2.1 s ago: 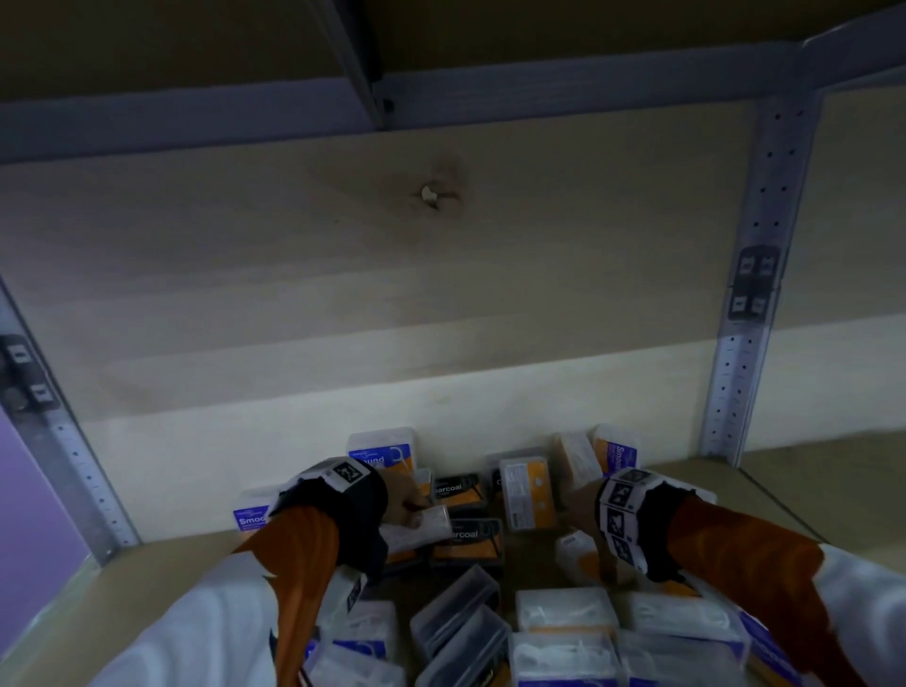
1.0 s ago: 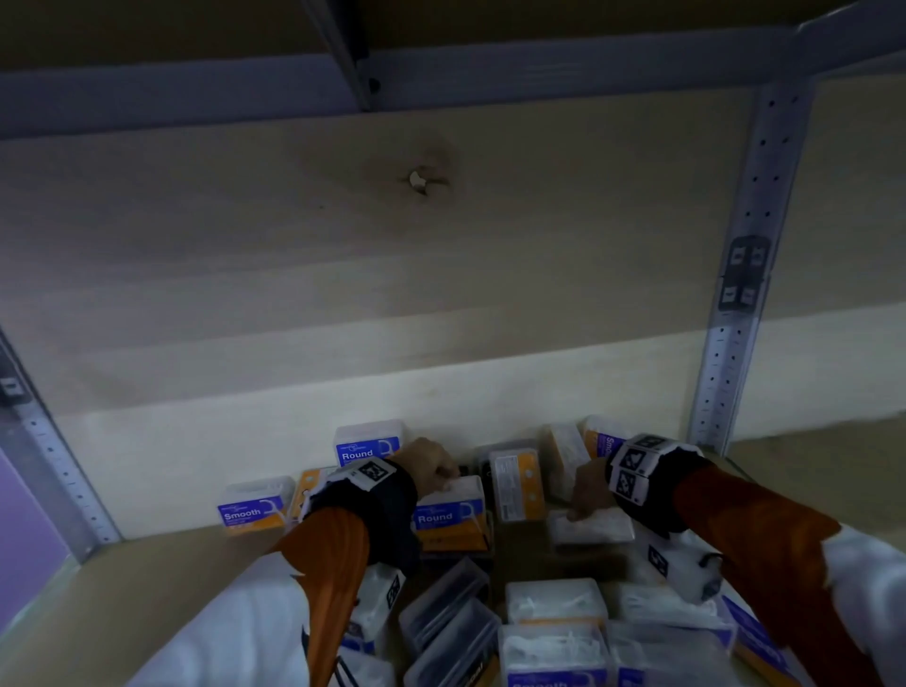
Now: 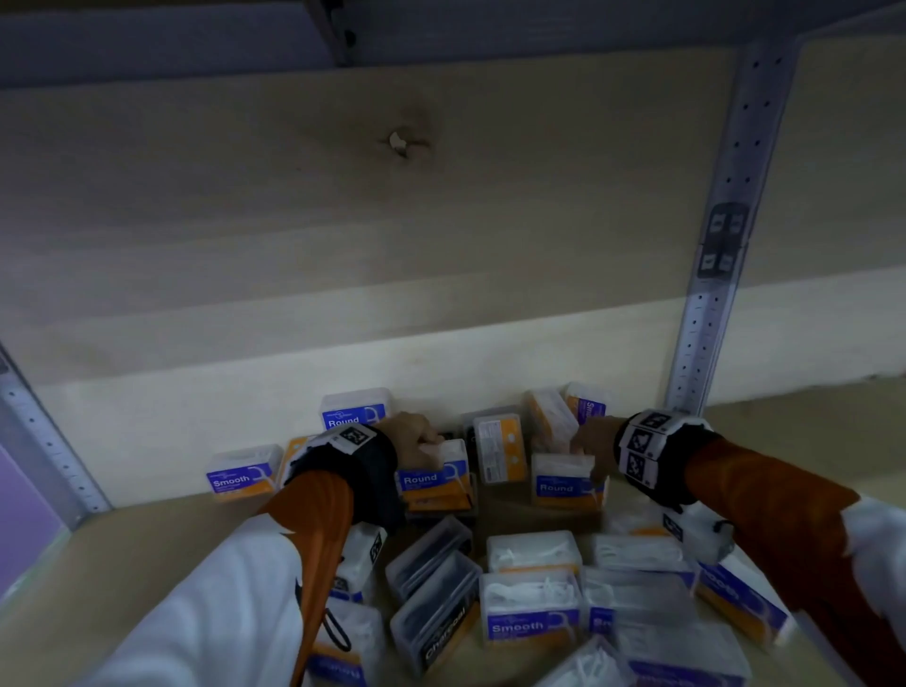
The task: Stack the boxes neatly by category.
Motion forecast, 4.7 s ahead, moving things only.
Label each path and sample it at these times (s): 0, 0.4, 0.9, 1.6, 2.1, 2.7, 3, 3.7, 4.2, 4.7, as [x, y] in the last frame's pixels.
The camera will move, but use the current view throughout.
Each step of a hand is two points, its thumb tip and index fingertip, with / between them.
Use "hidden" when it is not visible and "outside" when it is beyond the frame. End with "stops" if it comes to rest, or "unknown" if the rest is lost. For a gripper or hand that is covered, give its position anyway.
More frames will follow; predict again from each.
Round floss pick box, blue and orange label: [433, 475] [427, 470] [318, 479] [96, 633] [88, 675] outside outside outside stops
Round floss pick box, blue and orange label: [566, 480] [563, 462] [476, 456] outside outside outside outside outside stops
left hand: [440, 460]/[439, 441] [415, 463]/[428, 441] [309, 479]/[317, 442] [101, 621]/[94, 575] [93, 660]/[82, 615] [107, 686]/[99, 645] [108, 673]/[106, 632] outside/[264, 645] outside/[275, 653] outside/[276, 654]
right hand: [585, 476]/[563, 434] [573, 453]/[566, 421] [480, 454]/[481, 407] outside/[348, 637] outside/[329, 667] outside outside outside outside/[389, 682] outside/[389, 683]

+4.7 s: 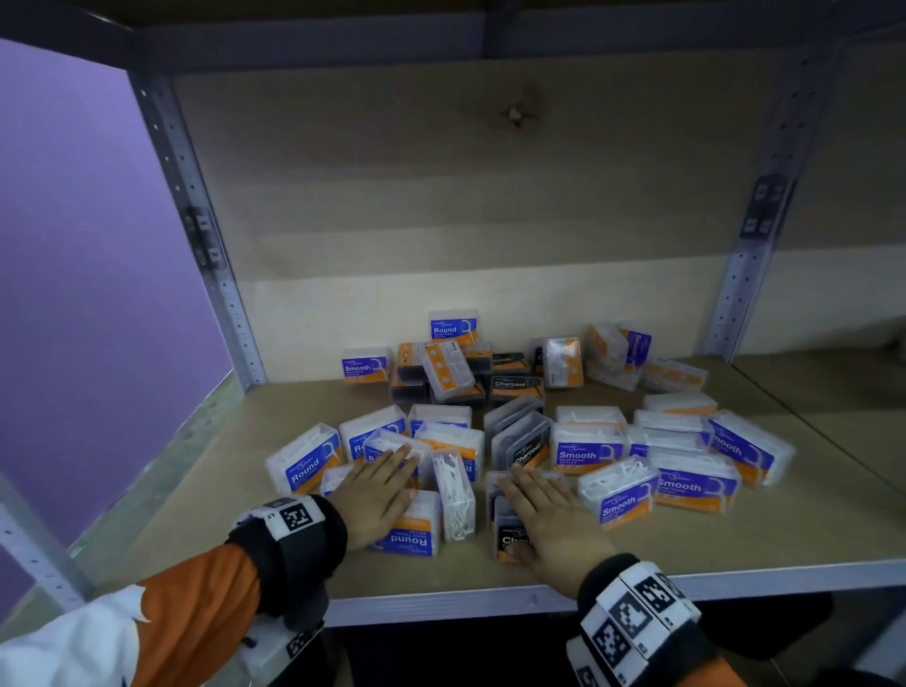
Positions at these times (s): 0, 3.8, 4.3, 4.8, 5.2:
Smooth floss pick box, purple and orange label: [446, 368] [459, 386] [459, 384] [462, 367] [544, 386]
left hand: [410, 490]/[415, 451] [455, 349]/[456, 356] [447, 368]/[452, 359] [448, 359]/[449, 348] [545, 382]/[542, 368]

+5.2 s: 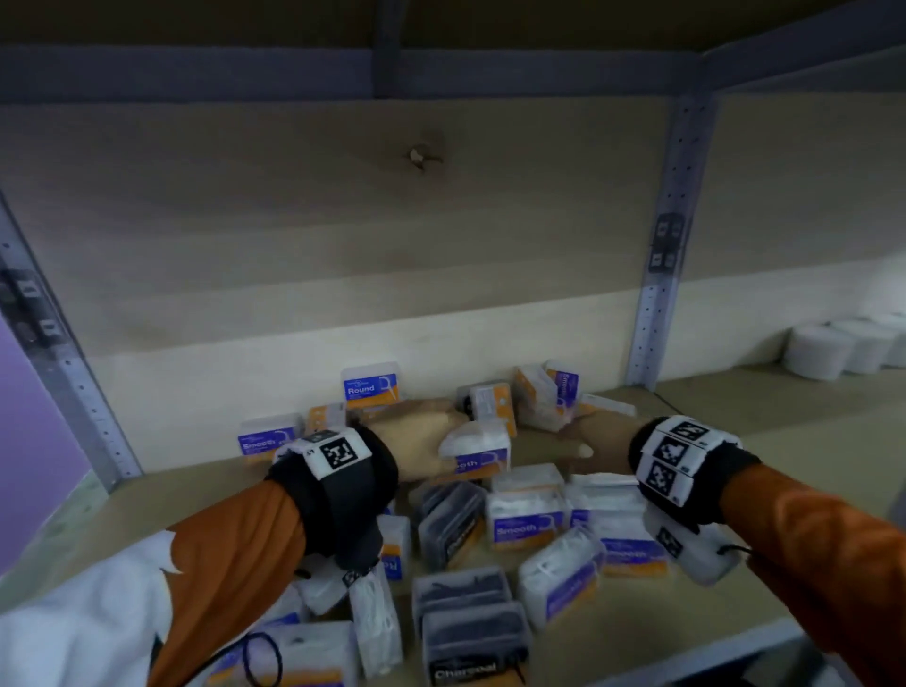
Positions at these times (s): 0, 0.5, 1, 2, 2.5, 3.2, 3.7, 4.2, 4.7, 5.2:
Smooth floss pick box, purple and orange label: [476, 449] [604, 547] [624, 613] [635, 585] stops
Round floss pick box, blue and orange label: [371, 385] [371, 385] [371, 385] [371, 385] [371, 385] [387, 388] [377, 391] [373, 396] [359, 393] [307, 427]
Floss pick box, purple and orange label: [563, 385] [563, 385] [563, 385] [563, 385] [563, 385] [563, 385] [562, 384] [562, 389] [566, 375] [631, 376]
left hand: [474, 459]/[470, 437] [601, 561]/[611, 514] [621, 610]/[642, 573] [609, 597]/[632, 557] [539, 497]/[549, 476] [396, 387]/[409, 371] [376, 382]/[382, 355] [368, 387]/[384, 360] [358, 388]/[359, 366] [307, 415]/[313, 382]
right hand: [565, 458]/[557, 430] [636, 545]/[626, 478] [677, 582]/[631, 486] [635, 528]/[626, 476] [621, 432]/[607, 396] [574, 385]/[567, 352] [558, 375]/[562, 367] [553, 376]/[555, 356] [570, 375]/[565, 348] [643, 396]/[634, 347]

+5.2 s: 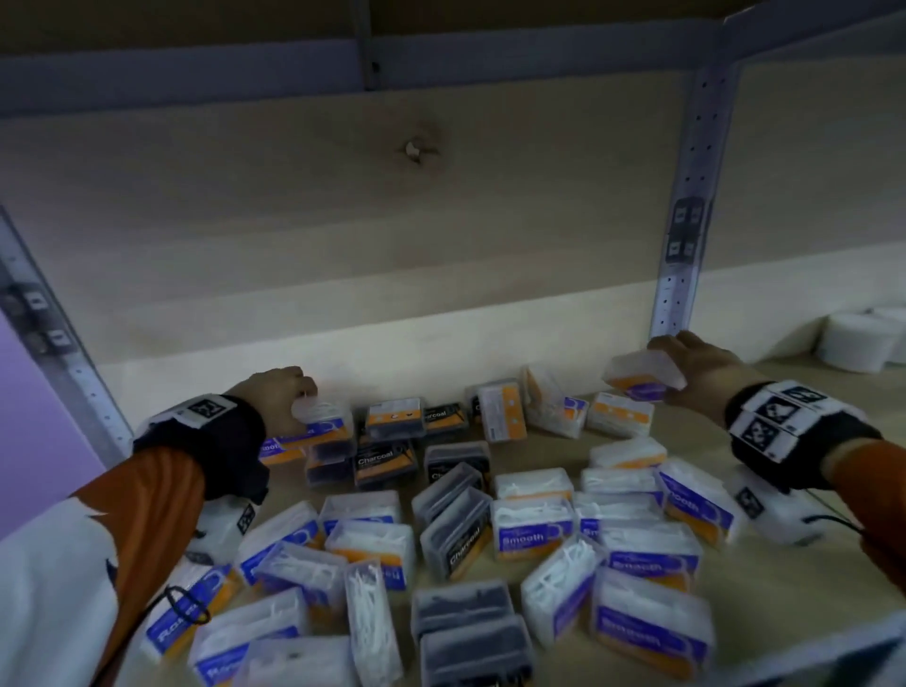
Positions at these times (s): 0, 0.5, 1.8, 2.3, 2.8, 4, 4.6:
Round floss pick box, blue and orange label: [309, 432] [272, 474] [281, 497] [279, 501] [279, 501] hidden hidden
Floss pick box, purple and orange label: [644, 375] [714, 468] [710, 533] stops
Round floss pick box, blue and orange label: [620, 415] [620, 415] [620, 415] [620, 415] [620, 415] [617, 414] [637, 425]
Charcoal floss pick box, black and orange label: [334, 431] [334, 431] [334, 431] [334, 431] [334, 431] [345, 423] [348, 443]
left hand: [307, 421]/[314, 387] [271, 474]/[270, 435] [264, 505]/[264, 469] [257, 507]/[266, 472] [279, 478]/[282, 461] [350, 431]/[329, 415] [339, 439]/[330, 437]
right hand: [657, 398]/[647, 345] [723, 510]/[724, 434] [727, 568]/[737, 513] [725, 557]/[739, 506] [688, 464]/[686, 427] [634, 427]/[625, 403] [659, 434]/[654, 422]

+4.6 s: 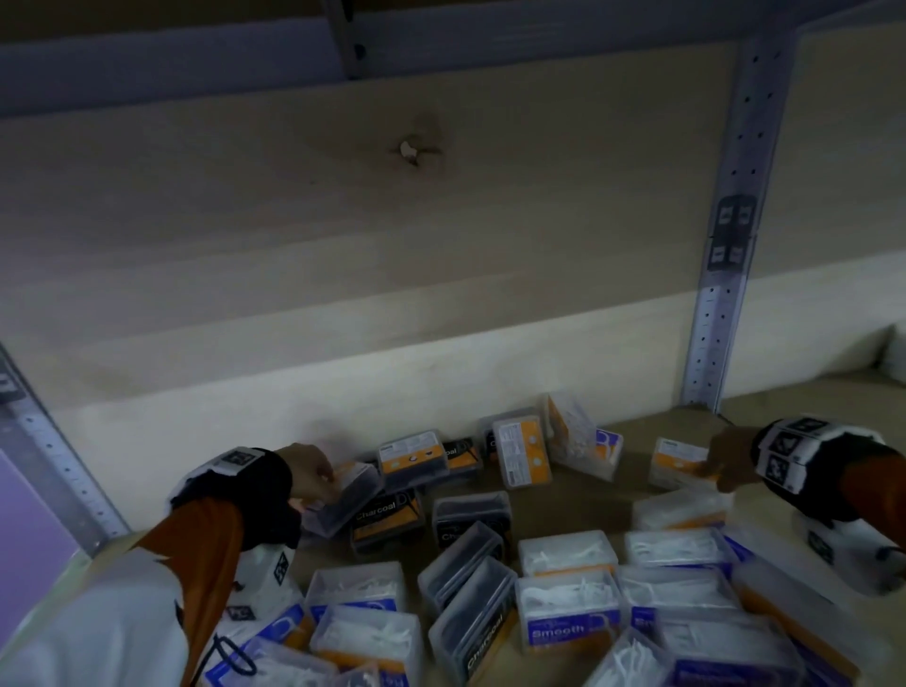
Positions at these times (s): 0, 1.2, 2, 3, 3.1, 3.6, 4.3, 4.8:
Round floss pick box, blue and orange label: [684, 466] [704, 476] [730, 467] [781, 475] [785, 475] [753, 473] [748, 478] [760, 488]
Charcoal floss pick box, black and orange label: [343, 497] [341, 472] [338, 477] [392, 531] [398, 534] [410, 542] [413, 555] [416, 555]
left hand: [332, 492]/[323, 487] [337, 451]/[328, 466] [340, 455]/[332, 465] [391, 517]/[419, 492] [400, 525]/[423, 503] [429, 540]/[438, 512] [416, 563]/[429, 530] [429, 563]/[418, 542]
right hand: [712, 479]/[702, 461] [719, 491]/[717, 432] [734, 460]/[732, 414] [783, 461]/[775, 413] [790, 461]/[778, 416] [773, 472]/[742, 432] [768, 479]/[733, 409] [785, 488]/[742, 419]

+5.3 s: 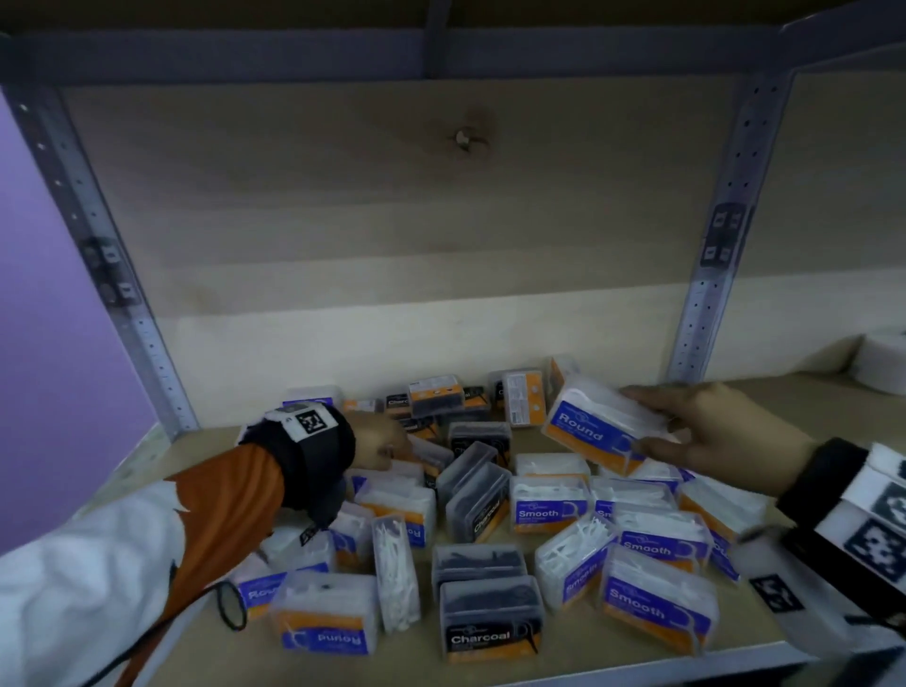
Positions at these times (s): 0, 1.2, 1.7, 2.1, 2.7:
Round floss pick box, blue and orange label: [603, 424] [363, 672] [356, 651] stops
left hand: [392, 453]/[409, 443] [333, 589]/[324, 525] [326, 582]/[326, 522] [329, 580]/[329, 520] [304, 492]/[320, 472]
right hand: [623, 446]/[600, 388] [393, 665]/[358, 604] [395, 645]/[365, 579] [393, 647]/[366, 574] [439, 512]/[411, 472]

